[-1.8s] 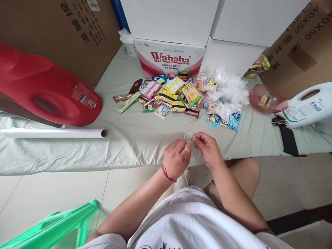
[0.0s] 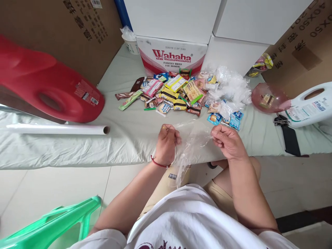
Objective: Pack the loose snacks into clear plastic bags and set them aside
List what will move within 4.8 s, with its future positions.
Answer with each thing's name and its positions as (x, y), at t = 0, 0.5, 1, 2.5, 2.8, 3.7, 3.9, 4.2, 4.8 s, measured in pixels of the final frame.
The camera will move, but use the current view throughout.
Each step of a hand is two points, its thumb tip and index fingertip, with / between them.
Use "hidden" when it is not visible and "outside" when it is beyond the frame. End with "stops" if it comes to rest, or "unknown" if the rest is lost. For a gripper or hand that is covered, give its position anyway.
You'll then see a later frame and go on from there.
clear plastic wrap: (191, 147) (188, 142) (182, 126) (181, 138) (185, 142) (181, 138) stops
green-edged cracker packets: (192, 92) (192, 92) (192, 92) (192, 92) (192, 92) (192, 92) (191, 89) (195, 85) (181, 134)
right hand: (212, 131)/(216, 136) (206, 127)/(204, 130) (203, 127)/(206, 129) (199, 134)/(195, 132) (218, 151)/(216, 152) (201, 100)/(204, 99) (189, 93)/(198, 87) (197, 96)/(199, 91) (184, 141)/(183, 128)

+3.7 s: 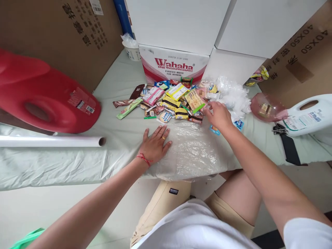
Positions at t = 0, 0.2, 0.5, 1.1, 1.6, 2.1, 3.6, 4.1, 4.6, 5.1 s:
clear plastic wrap: (193, 150) (193, 150) (193, 150) (193, 150) (193, 150) (193, 150) (193, 153) (192, 153) (187, 149) (186, 145)
green-edged cracker packets: (194, 101) (193, 97) (199, 94) (184, 144) (186, 148) (185, 146) stops
right hand: (204, 109)/(207, 108) (191, 101)/(200, 96) (200, 105)/(202, 100) (187, 152)/(185, 138) (188, 156)/(183, 142) (188, 153)/(184, 139) (212, 169)/(206, 167) (212, 168)/(205, 167) (205, 138)/(203, 138) (198, 131)/(199, 133)

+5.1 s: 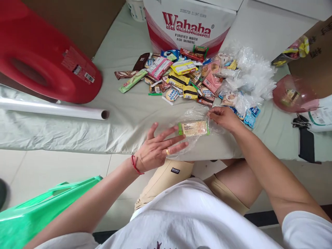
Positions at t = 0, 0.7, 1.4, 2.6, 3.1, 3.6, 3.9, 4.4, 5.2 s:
clear plastic wrap: (193, 128) (190, 127) (192, 125) (193, 123) (188, 122) (182, 120) (192, 126) (196, 127) (203, 131)
left hand: (164, 148)/(185, 142) (158, 122)/(159, 115) (170, 138)/(171, 131) (171, 121)/(167, 106) (170, 118)/(168, 121) (171, 115)/(169, 118) (164, 114)/(168, 113) (174, 120)/(177, 119) (188, 130)/(194, 126)
right hand: (207, 115)/(207, 117) (208, 114)/(208, 117) (206, 115)/(207, 117) (185, 108)/(183, 111) (182, 102)/(181, 106) (179, 108)/(177, 113) (176, 133)/(169, 128) (184, 140)/(183, 125) (214, 132)/(214, 133)

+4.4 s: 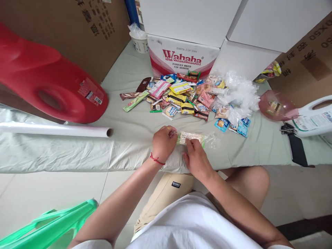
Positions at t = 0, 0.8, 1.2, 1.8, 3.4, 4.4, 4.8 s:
clear plastic wrap: (195, 139) (202, 142) (189, 135) (195, 139) hidden (274, 100) (274, 100)
green-edged cracker packets: (191, 139) (195, 141) (187, 134) (194, 140) hidden (274, 100) (274, 100)
clear plastic wrap: hidden hidden hidden hidden hidden (233, 94) (228, 104)
left hand: (175, 134)/(176, 132) (188, 142)/(193, 138) (189, 145)/(194, 138) (194, 153)/(194, 139) (222, 130)/(224, 132) (219, 132)/(219, 129) (209, 112)/(214, 118)
right hand: (184, 152)/(182, 137) (212, 142)/(212, 143) (194, 137)/(192, 140) (208, 146)/(202, 138) unknown

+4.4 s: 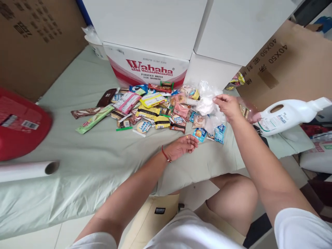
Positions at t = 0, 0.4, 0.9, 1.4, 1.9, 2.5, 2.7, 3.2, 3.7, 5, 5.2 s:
clear plastic wrap: (206, 104) (200, 118) (195, 135) (192, 140) (195, 149) (194, 144) (196, 145) (197, 141) (196, 146) (159, 178) (159, 177)
left hand: (195, 147)/(197, 143) (184, 127)/(190, 130) (193, 138)/(187, 136) (187, 130)/(181, 131) (188, 133)/(183, 132) (190, 134)/(190, 141) (188, 132)/(186, 142) (175, 120)/(174, 127) (172, 122)/(179, 124) (136, 164)/(138, 169) (122, 169)/(128, 174)
right hand: (211, 100)/(212, 102) (210, 120)/(212, 123) (196, 137)/(199, 135) (207, 150)/(211, 146) (212, 143)/(212, 143) (212, 144)/(212, 145) (215, 145)/(215, 145) (221, 147)/(222, 148) (217, 152)/(218, 152) (184, 161)/(183, 161) (190, 162)/(190, 163)

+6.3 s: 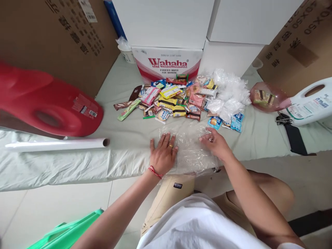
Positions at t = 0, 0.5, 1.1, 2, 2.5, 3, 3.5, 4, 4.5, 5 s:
clear plastic wrap: (191, 149) (183, 141) (183, 141) (183, 141) (183, 141) (183, 141) (189, 150) (184, 148) (183, 140) (180, 140)
pink snack packet: (197, 100) (197, 100) (201, 94) (185, 146) stops
pink cookie packet: (193, 89) (193, 89) (193, 89) (192, 92) (183, 139) (185, 142) stops
left hand: (175, 146)/(175, 136) (170, 141)/(169, 129) (171, 141)/(170, 129) (174, 144)/(170, 129) (170, 141)/(170, 129) (160, 149)/(162, 137) (166, 170)/(173, 155) (166, 160)/(184, 156) (162, 142)/(157, 154) (162, 143)/(159, 139)
right hand: (203, 137)/(206, 130) (214, 110)/(212, 110) (200, 99)/(202, 99) (191, 93)/(191, 90) (183, 143)/(179, 135) (195, 168)/(194, 146) (209, 158)/(203, 157) (205, 143)/(200, 144) (203, 134)/(204, 136) (178, 128)/(168, 126)

